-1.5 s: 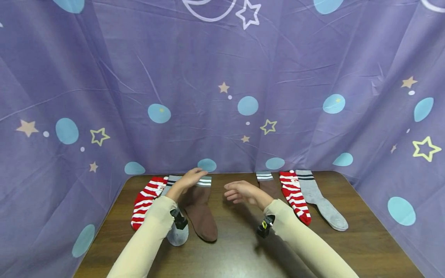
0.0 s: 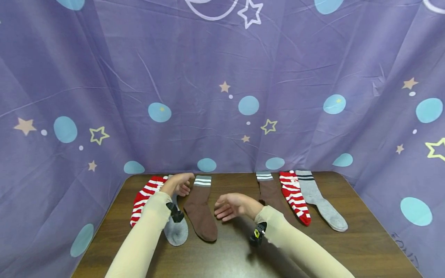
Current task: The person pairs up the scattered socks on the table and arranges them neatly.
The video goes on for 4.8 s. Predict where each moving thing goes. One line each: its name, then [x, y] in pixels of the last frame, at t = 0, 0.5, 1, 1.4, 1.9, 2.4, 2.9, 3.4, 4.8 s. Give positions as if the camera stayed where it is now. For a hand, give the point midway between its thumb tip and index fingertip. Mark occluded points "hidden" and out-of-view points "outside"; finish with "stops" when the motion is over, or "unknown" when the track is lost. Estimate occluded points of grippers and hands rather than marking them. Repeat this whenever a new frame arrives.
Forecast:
left hand: [186, 183] [185, 184] [184, 187] [184, 188] [186, 189] [186, 188] [187, 190] [190, 191] [192, 187]
right hand: [211, 205] [209, 208] [207, 209] [206, 209] [205, 211] [203, 213] [200, 215] stops

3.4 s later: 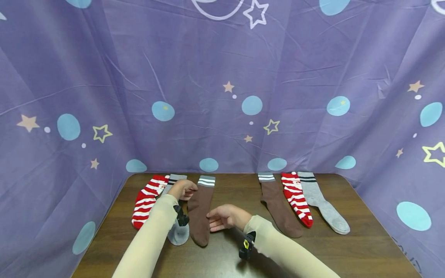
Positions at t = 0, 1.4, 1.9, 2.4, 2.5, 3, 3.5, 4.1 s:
brown sock with striped cuff: [199, 209] [199, 209] [199, 208] [199, 208] [200, 208] [200, 207] [203, 205] [207, 199]
left hand: [192, 191] [194, 187] [193, 186] [196, 186] [196, 186] [196, 186] [199, 187] [201, 180]
right hand: [202, 217] [202, 217] [200, 218] [202, 219] [202, 219] [203, 216] [207, 212] [210, 202]

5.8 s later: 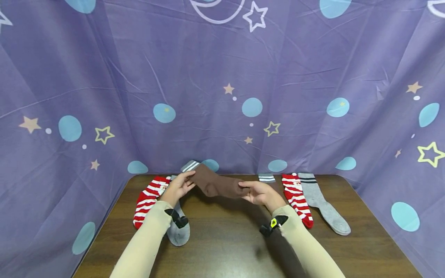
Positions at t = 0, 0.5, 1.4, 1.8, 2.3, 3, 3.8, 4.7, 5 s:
brown sock with striped cuff: [216, 185] [219, 184] [222, 188] [224, 191] [224, 192] [225, 192] [225, 187] [226, 190] [227, 191]
left hand: [189, 171] [187, 172] [188, 176] [188, 181] [189, 179] [189, 180] [189, 176] [191, 178] [192, 180]
right hand: [234, 184] [239, 182] [244, 179] [246, 179] [246, 178] [247, 177] stops

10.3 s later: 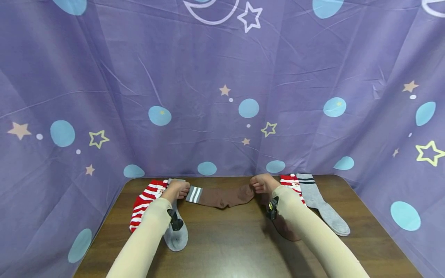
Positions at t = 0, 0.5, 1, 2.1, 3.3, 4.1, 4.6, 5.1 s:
left hand: [183, 188] [186, 184] [197, 177] [240, 196] [252, 202] [254, 203] stops
right hand: [245, 183] [249, 180] [255, 175] [271, 184] [276, 192] [274, 194] [273, 197] [273, 200]

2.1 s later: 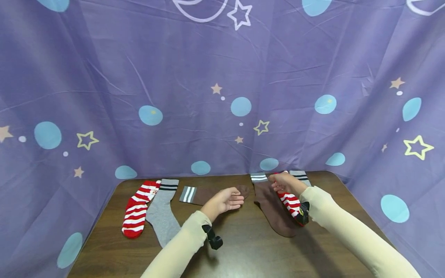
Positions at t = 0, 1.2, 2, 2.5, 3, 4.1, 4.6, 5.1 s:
left hand: [234, 194] [246, 200] [248, 201] [249, 202] [251, 203] [254, 198] [256, 196] [252, 193]
right hand: [264, 181] [269, 190] [268, 191] [266, 194] [266, 198] [264, 199] [262, 205] [267, 205]

